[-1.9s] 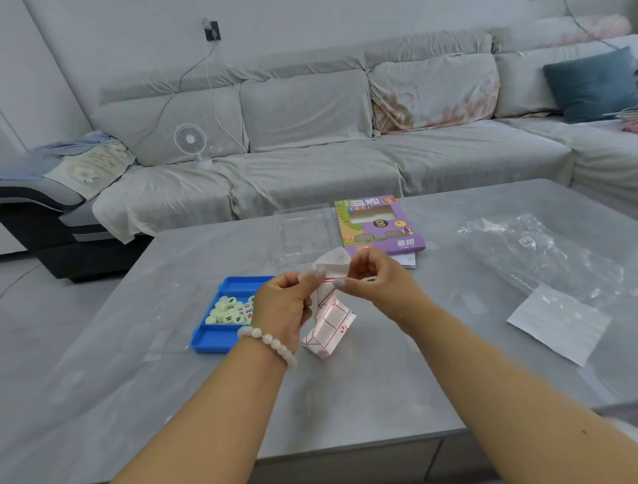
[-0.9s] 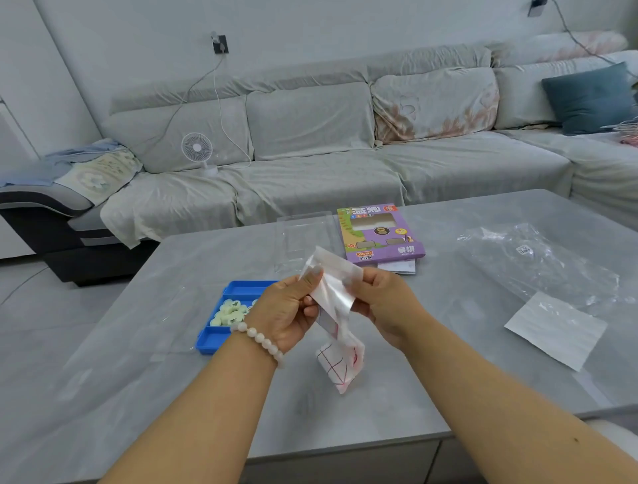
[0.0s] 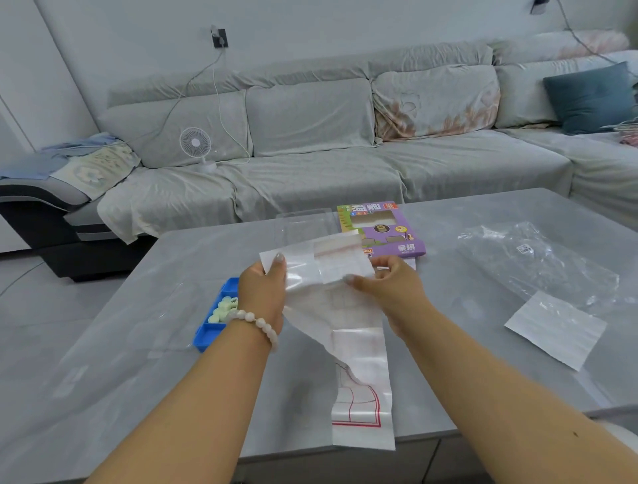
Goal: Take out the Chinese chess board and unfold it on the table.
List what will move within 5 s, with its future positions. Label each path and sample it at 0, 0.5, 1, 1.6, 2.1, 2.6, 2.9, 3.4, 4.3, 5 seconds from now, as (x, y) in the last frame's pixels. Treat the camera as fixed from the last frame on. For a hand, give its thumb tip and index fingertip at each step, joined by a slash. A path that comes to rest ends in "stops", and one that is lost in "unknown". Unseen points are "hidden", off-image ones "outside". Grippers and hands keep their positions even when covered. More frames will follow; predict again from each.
white chess board sheet with red grid: (349, 334) (344, 335) (339, 310) (339, 238) (358, 328) (362, 339) (363, 341) (365, 344) (364, 342) (341, 351)
blue plastic box with clear lid: (221, 313) (221, 313) (221, 313) (221, 313) (221, 313) (221, 313) (221, 313) (221, 313) (239, 302) (212, 311)
left hand: (279, 251)/(287, 270) (305, 286)/(306, 298) (270, 276)/(276, 291) (250, 217)/(259, 225) (250, 352)/(283, 333) (285, 345)/(294, 338) (329, 338)/(322, 311) (359, 386)/(341, 336) (277, 324)/(246, 300) (263, 313)/(234, 286)
right hand: (341, 274)/(362, 266) (369, 284)/(368, 274) (405, 265)/(407, 271) (476, 202)/(444, 209) (454, 301)/(441, 324) (426, 331)/(429, 322) (406, 343)/(400, 316) (392, 335)/(410, 311) (310, 307)/(318, 279) (293, 309)/(301, 287)

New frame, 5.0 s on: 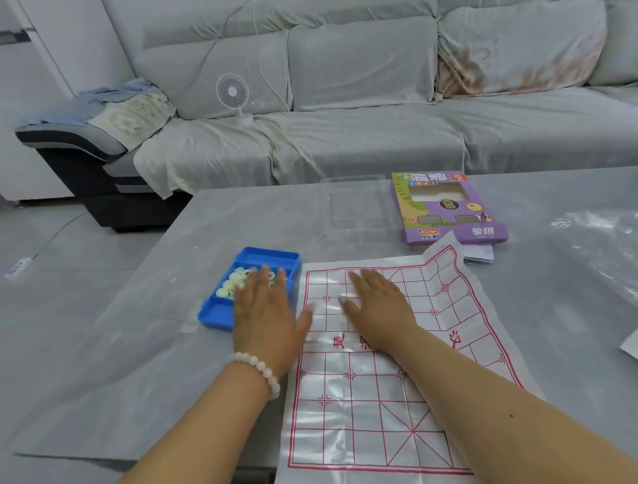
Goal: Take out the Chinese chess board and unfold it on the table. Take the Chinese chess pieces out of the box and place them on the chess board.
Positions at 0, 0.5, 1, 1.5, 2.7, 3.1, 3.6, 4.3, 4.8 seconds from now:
blue plastic box with clear lid: (247, 284) (247, 284) (247, 284) (247, 284) (255, 291) (245, 287) (229, 285) (228, 288) (206, 285)
left hand: (310, 298)/(277, 262) (370, 339)/(347, 295) (371, 340)/(349, 295) (372, 341)/(350, 295) (194, 303)/(190, 324) (178, 305)/(180, 306) unknown
right hand: (343, 295)/(352, 268) (435, 284)/(451, 260) (479, 277)/(471, 259) (500, 269)/(498, 281) (266, 277)/(276, 264) (240, 290)/(252, 263) (211, 278)/(227, 264) (209, 275)/(222, 271) (217, 250)/(225, 256)

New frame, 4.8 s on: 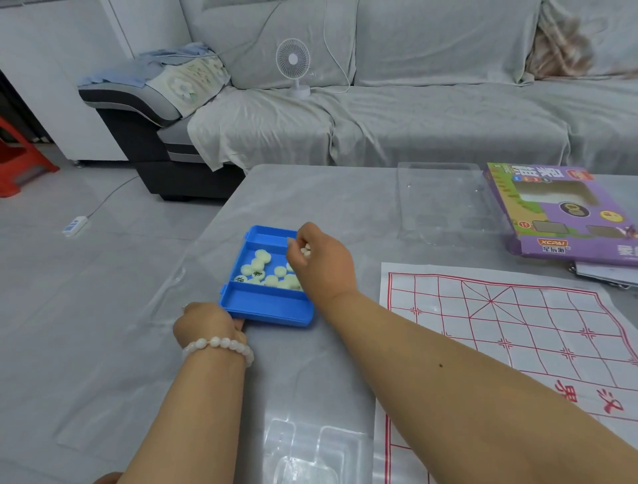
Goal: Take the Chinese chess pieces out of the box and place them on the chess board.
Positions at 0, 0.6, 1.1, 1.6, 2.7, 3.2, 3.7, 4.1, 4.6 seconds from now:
blue plastic box with clear lid: (271, 276) (254, 275) (256, 273) (231, 268) (267, 271) (271, 274) (270, 281) (260, 275) (258, 276)
round cream chess piece: hidden (286, 253) (287, 249) (313, 253) hidden hidden hidden hidden hidden
left hand: (224, 295)/(219, 307) (193, 293)/(183, 325) (182, 309)/(180, 304) (189, 299)/(183, 313) (229, 303)/(214, 303) (224, 297)/(220, 302) (191, 304)/(199, 302) (185, 305)/(190, 309) (184, 306)/(191, 311)
right hand: (293, 238)/(301, 246) (319, 269)/(321, 284) (289, 246)/(287, 240) (323, 257)/(313, 239) (250, 260)/(274, 251) (235, 262)/(253, 254) (264, 244)/(279, 256) (314, 258)/(324, 270) (323, 262)/(318, 271)

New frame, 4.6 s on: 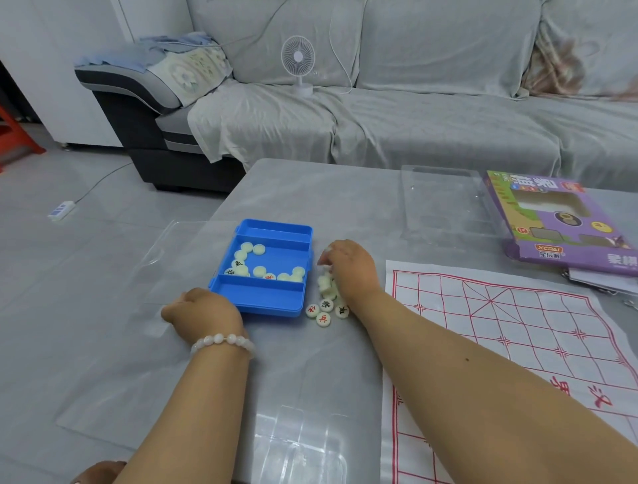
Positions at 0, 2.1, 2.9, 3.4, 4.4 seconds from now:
blue plastic box with clear lid: (264, 267) (276, 264) (268, 265) (277, 260) (282, 268)
left hand: (191, 293)/(195, 299) (195, 297)/(198, 302) (201, 295)/(209, 303) (200, 291)/(205, 293) (202, 296)/(207, 302)
right hand: (330, 257)/(324, 266) (233, 254)/(246, 263) (367, 218)/(332, 242) (272, 246)/(291, 246) (246, 261)/(266, 274)

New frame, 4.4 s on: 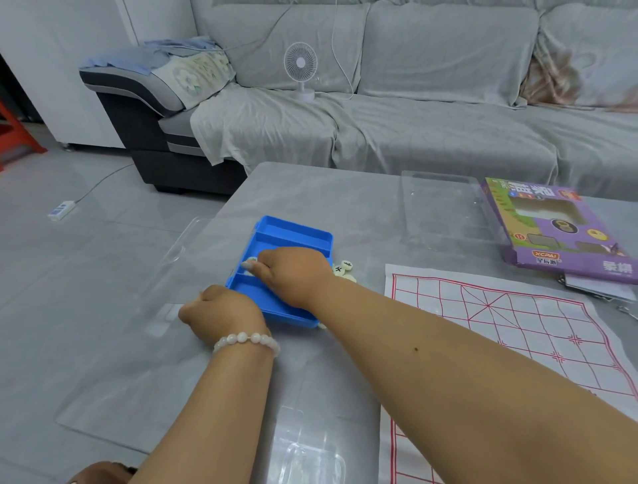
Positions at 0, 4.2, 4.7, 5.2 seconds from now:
blue plastic box with clear lid: (283, 269) hidden (266, 258) (266, 266)
right hand: (248, 262)/(267, 276) (370, 227)/(333, 245) (266, 259)/(290, 267) (264, 258)/(296, 279)

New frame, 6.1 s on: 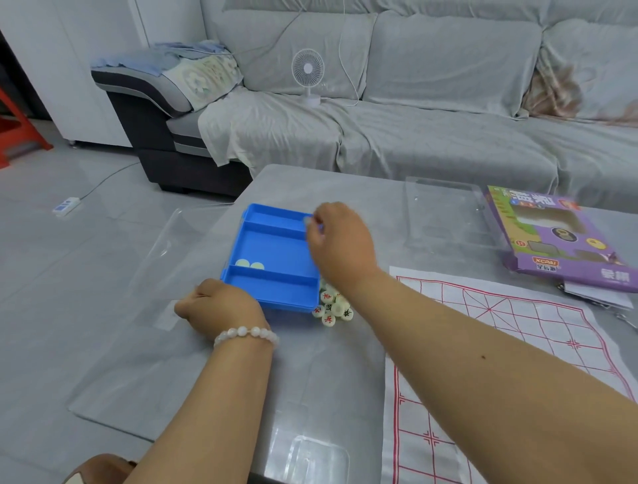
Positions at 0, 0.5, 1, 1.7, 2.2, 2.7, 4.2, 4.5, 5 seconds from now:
blue plastic box with clear lid: (274, 256) (295, 256) (283, 252) (268, 247) (339, 205) (351, 202) (344, 208) stops
round chess piece with red character: (318, 311) (318, 311) (318, 311) (318, 311) (318, 311) (318, 311) (310, 307) (304, 333) hidden
round chess piece with black character: (347, 314) (347, 314) (347, 314) (347, 314) (347, 314) (347, 314) (343, 313) (335, 344) (336, 340)
left hand: (199, 290)/(206, 293) (217, 289)/(227, 287) unknown
right hand: (311, 215)/(317, 226) (255, 247)/(244, 222) unknown

